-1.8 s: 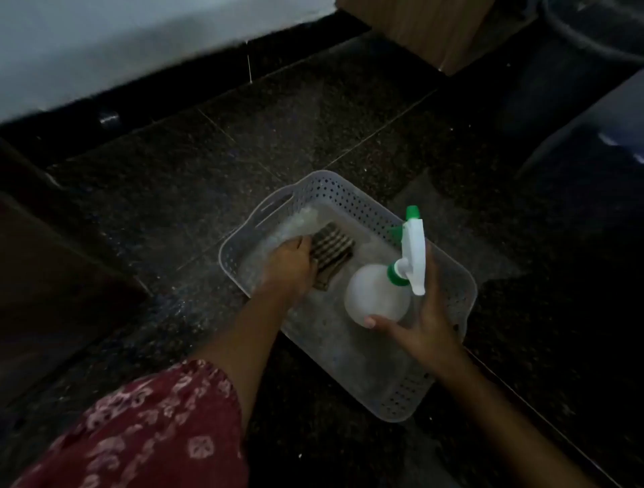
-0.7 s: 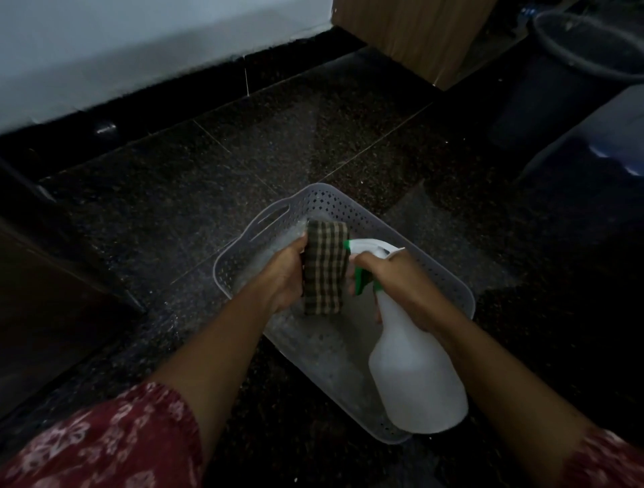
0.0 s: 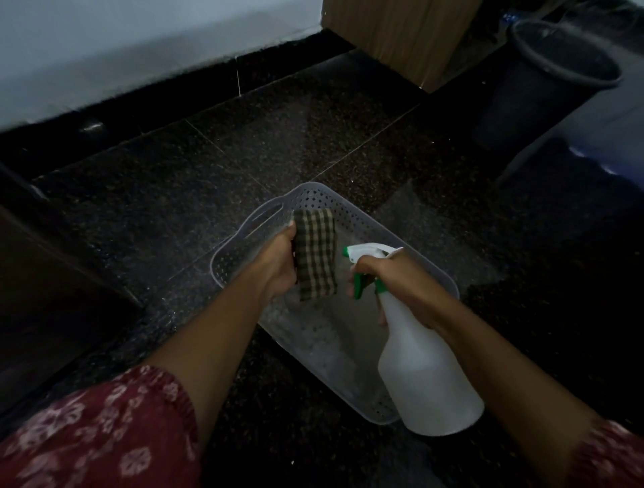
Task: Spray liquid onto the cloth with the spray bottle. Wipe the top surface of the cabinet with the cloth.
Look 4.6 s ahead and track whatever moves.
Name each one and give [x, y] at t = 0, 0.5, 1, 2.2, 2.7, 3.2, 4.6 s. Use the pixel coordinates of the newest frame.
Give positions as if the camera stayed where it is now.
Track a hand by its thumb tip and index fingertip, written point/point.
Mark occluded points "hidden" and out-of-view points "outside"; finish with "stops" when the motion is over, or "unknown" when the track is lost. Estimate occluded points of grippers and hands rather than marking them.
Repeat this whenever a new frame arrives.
green checkered cloth: [315, 254] [317, 252] [326, 251] [315, 253] [316, 254] [290, 212] hidden
white spray bottle with green nozzle: [420, 356] [413, 348] [419, 353] [374, 291] [376, 304] [376, 304] hidden
left hand: [296, 221]/[322, 233] [299, 220]/[322, 232] [310, 220]/[328, 231] [299, 223]/[318, 234] [300, 221]/[319, 233] [260, 167]/[304, 182] unknown
right hand: [353, 270]/[351, 264] [350, 259]/[347, 264] [355, 265]/[350, 276] [375, 241]/[378, 225] [364, 292]/[413, 230] [308, 183]/[340, 188] unknown

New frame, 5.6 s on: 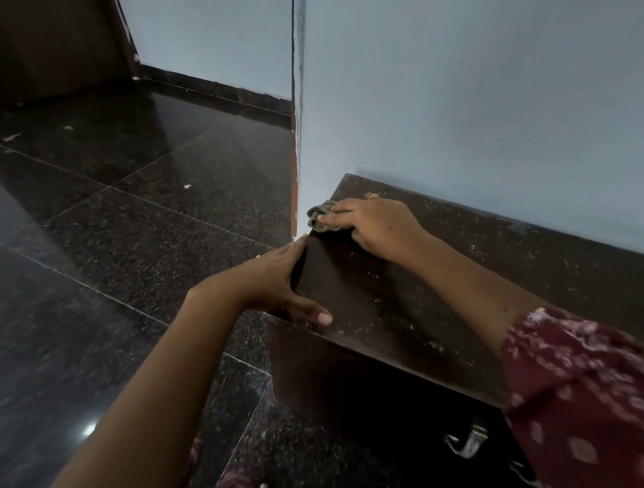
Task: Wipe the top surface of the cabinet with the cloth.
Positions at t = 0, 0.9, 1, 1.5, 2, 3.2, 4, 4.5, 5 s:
green checkered cloth: [324, 216] [339, 218] [334, 232] [326, 311] [362, 207] [356, 334] [407, 197] [431, 233] [449, 352]
left hand: [327, 318]/[311, 227] [324, 213]/[318, 213] [323, 209]/[320, 217] [351, 213]/[342, 217] [356, 243]/[343, 218] [357, 250]/[349, 237] [381, 267]/[367, 231] [384, 270]/[368, 233] [406, 298]/[399, 254]
right hand: [352, 215]/[314, 209] [348, 234]/[325, 214] [340, 250]/[315, 225] [364, 353]/[329, 329] [384, 216]/[357, 201] [384, 390]/[353, 362] [421, 208]/[411, 196] [448, 254]/[423, 228] [491, 447]/[443, 382]

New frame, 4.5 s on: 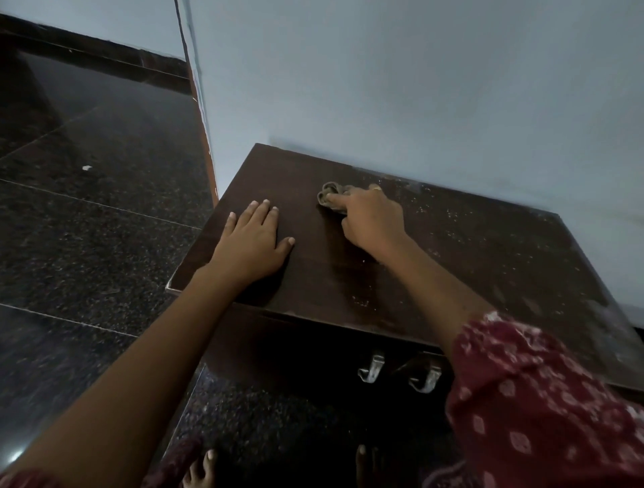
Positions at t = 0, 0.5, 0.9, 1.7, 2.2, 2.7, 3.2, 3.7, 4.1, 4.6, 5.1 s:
green checkered cloth: [333, 196] [347, 300] [359, 240] [376, 195] [398, 304] [418, 258] [404, 176] [442, 246] [482, 323] [454, 229] [470, 208]
left hand: [291, 234]/[276, 201] [311, 258]/[306, 219] [332, 243]/[325, 210] [334, 239]/[327, 208] [356, 252]/[348, 222] [380, 242]/[370, 213] [386, 232]/[378, 204] [410, 262]/[387, 218] [452, 330]/[412, 240] [472, 317]/[429, 235] [453, 273]/[431, 231]
right hand: [348, 215]/[326, 192] [382, 369]/[343, 325] [388, 254]/[352, 229] [397, 209]/[370, 192] [435, 344]/[388, 308] [448, 273]/[409, 248] [423, 185]/[402, 170] [463, 264]/[431, 233] [527, 373]/[473, 343] [477, 237]/[447, 215] [473, 228]/[465, 200]

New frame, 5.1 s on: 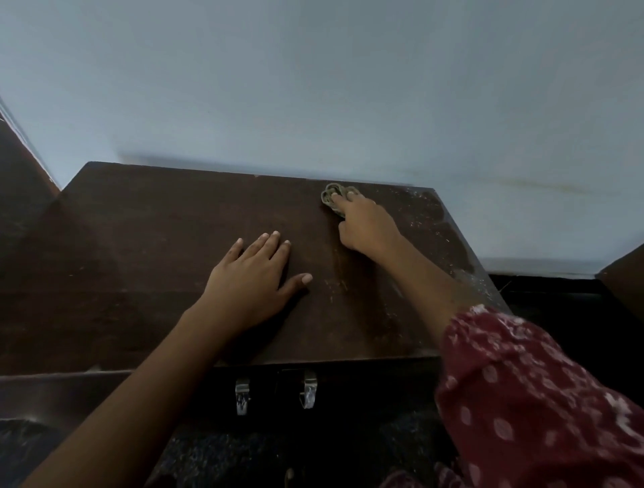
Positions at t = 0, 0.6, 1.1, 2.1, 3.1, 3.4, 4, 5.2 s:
green checkered cloth: [338, 197] [408, 291] [467, 275] [449, 243] [449, 239] [424, 196] [356, 171] [419, 250]
left hand: [311, 273]/[292, 230] [426, 325]/[400, 263] [458, 282]/[457, 250] [445, 247]/[441, 220] [442, 232]/[447, 209] [412, 194]/[415, 183] [346, 185]/[351, 169] [403, 268]/[418, 238]
right hand: [343, 218]/[333, 190] [413, 333]/[390, 294] [460, 295]/[452, 265] [452, 262]/[443, 233] [454, 251]/[449, 221] [433, 207]/[425, 183] [361, 202]/[354, 173] [412, 286]/[417, 250]

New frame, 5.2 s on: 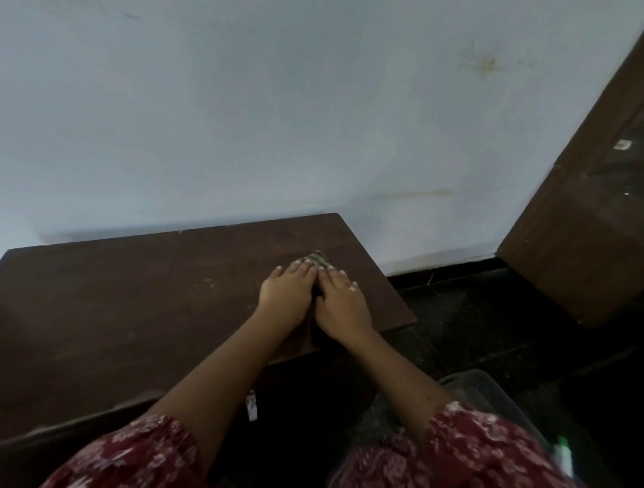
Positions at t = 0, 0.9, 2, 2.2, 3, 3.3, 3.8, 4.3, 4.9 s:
green checkered cloth: [318, 264] [327, 293] outside outside [101, 242] [210, 232] [204, 247] [271, 221] [260, 265]
left hand: [307, 280]/[317, 255] [316, 306]/[312, 277] outside outside [90, 246]/[94, 224] [204, 241]/[208, 221] [196, 253]/[201, 229] [264, 225]/[267, 205] [245, 276]/[251, 254]
right hand: [318, 293]/[319, 264] [332, 315]/[323, 283] outside outside [107, 246]/[100, 228] [215, 244]/[210, 226] [213, 258]/[206, 237] [279, 227]/[272, 212] [267, 283]/[261, 260]

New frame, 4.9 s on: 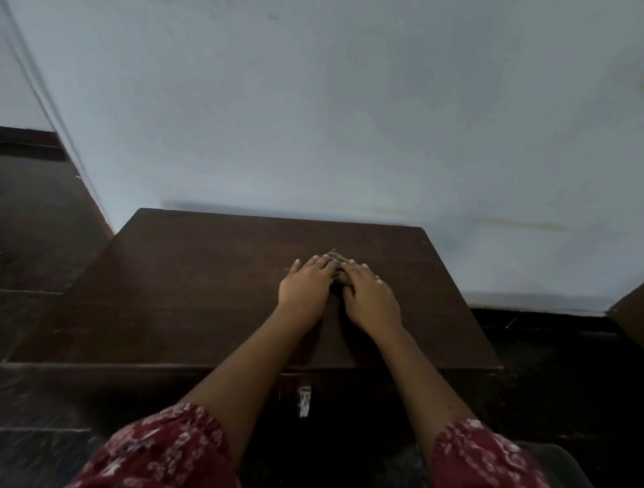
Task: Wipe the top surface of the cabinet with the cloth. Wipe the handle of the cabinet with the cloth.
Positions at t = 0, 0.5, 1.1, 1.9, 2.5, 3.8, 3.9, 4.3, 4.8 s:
green checkered cloth: [337, 266] [220, 330] [334, 364] outside [306, 443] [305, 441] [305, 445] [305, 432] [306, 432]
left hand: [322, 273]/[330, 252] [199, 354]/[216, 309] [311, 382]/[329, 335] [285, 477]/[291, 466] [291, 410]/[296, 413] [291, 407]/[294, 412] [291, 412]/[294, 416] [291, 411]/[295, 416] [292, 419]/[293, 415]
right hand: [341, 285]/[339, 260] [235, 361]/[227, 318] [355, 397]/[344, 350] [293, 487]/[299, 460] [303, 404]/[313, 406] [304, 404]/[313, 407] [303, 408]/[313, 411] [304, 408]/[313, 410] [306, 421]/[313, 414]

